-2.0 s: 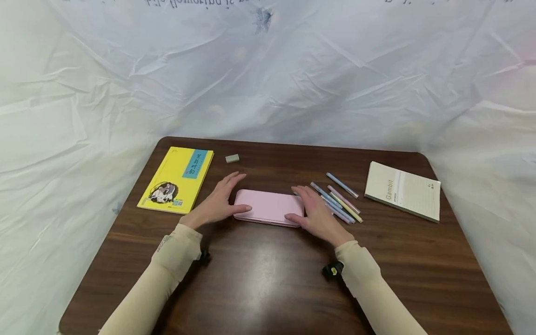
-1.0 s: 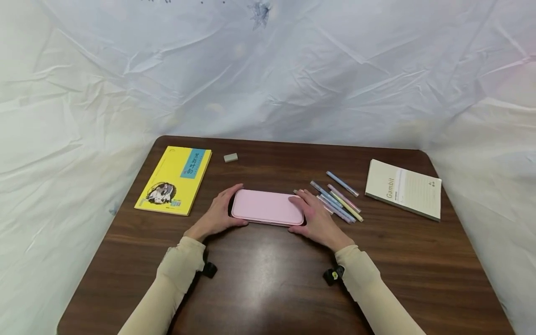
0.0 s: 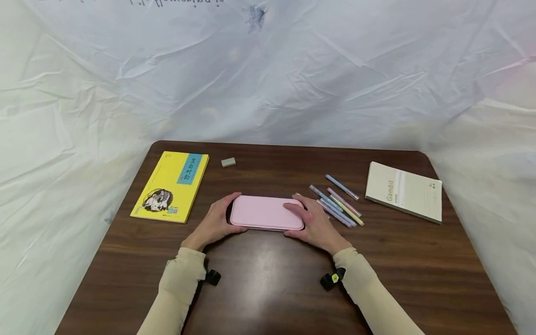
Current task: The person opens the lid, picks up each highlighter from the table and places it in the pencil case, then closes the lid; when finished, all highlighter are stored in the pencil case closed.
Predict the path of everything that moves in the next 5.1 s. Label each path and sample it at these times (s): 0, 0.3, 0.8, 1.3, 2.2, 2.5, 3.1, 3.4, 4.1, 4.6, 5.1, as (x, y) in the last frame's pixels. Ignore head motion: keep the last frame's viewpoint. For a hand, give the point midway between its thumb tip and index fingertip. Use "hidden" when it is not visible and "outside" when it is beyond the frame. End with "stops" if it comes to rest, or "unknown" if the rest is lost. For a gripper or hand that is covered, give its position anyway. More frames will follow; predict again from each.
pink pencil case: (266, 213) (267, 213) (266, 212) (267, 212) (268, 205) stops
right hand: (286, 221) (286, 222) (287, 221) (288, 213) (302, 179) (303, 172) (301, 171) (302, 171) (316, 186) (323, 218) (327, 222)

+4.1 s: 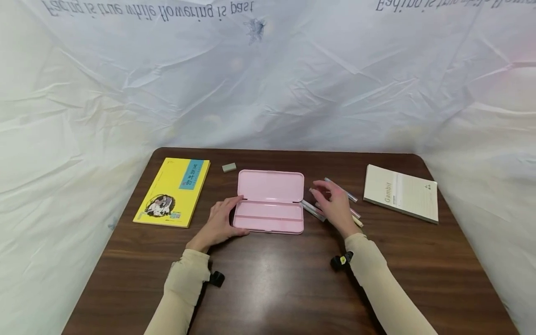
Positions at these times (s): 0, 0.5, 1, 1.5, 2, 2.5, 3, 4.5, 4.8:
pale green highlighter: (314, 212) (314, 212) (314, 212) (314, 212) (314, 212) (318, 209) (324, 205) (269, 212) (262, 216)
right hand: (315, 188) (323, 219) (327, 224) (321, 218) (323, 217) (328, 215) (341, 209) (288, 215) (277, 217)

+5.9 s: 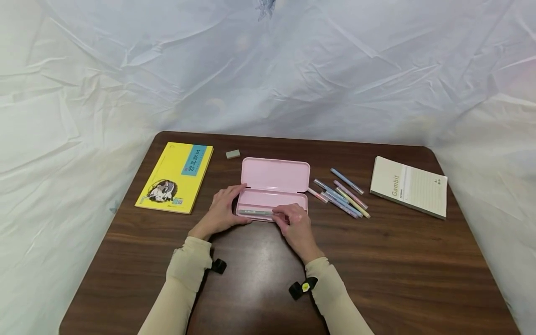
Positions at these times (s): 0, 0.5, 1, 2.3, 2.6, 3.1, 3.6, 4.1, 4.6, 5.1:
peach-pink highlighter: (320, 197) (320, 197) (320, 197) (320, 200) (320, 199) (322, 197) (323, 187) (325, 182) (308, 188) (279, 198)
right hand: (273, 215) (274, 215) (306, 201) (322, 199) (323, 199) (326, 198) (331, 194) (334, 191) (320, 196) (294, 207)

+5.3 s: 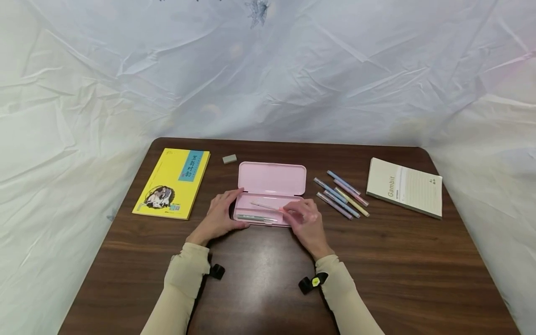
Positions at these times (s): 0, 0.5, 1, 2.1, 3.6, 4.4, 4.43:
right hand: (284, 213) (276, 218) (275, 218) (274, 218) (347, 207) (344, 210) (344, 210)

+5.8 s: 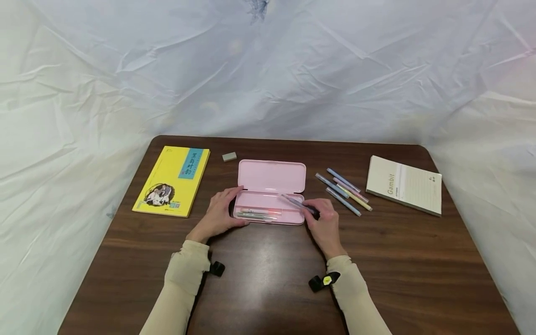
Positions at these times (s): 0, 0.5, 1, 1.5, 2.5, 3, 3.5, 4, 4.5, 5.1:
lavender highlighter: (299, 205) (274, 210) (265, 211) (263, 213) stops
right hand: (304, 208) (277, 212) (274, 215) (272, 215) (266, 215) (267, 214) (303, 199) (347, 199) (347, 204) (350, 205)

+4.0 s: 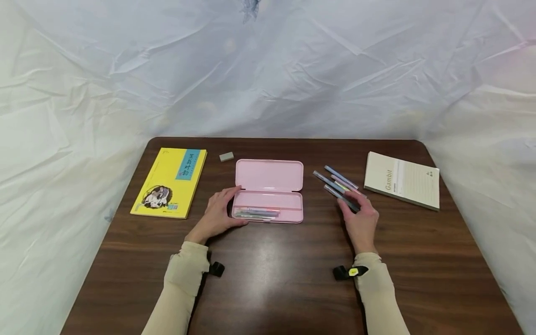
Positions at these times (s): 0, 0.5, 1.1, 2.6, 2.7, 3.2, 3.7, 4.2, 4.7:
light blue highlighter: (341, 198) (341, 198) (340, 199) (281, 200) (276, 201) (269, 202) stops
right hand: (345, 197) (345, 201) (348, 202) (284, 203) (281, 202) (273, 201) (273, 201) (309, 192) (339, 193)

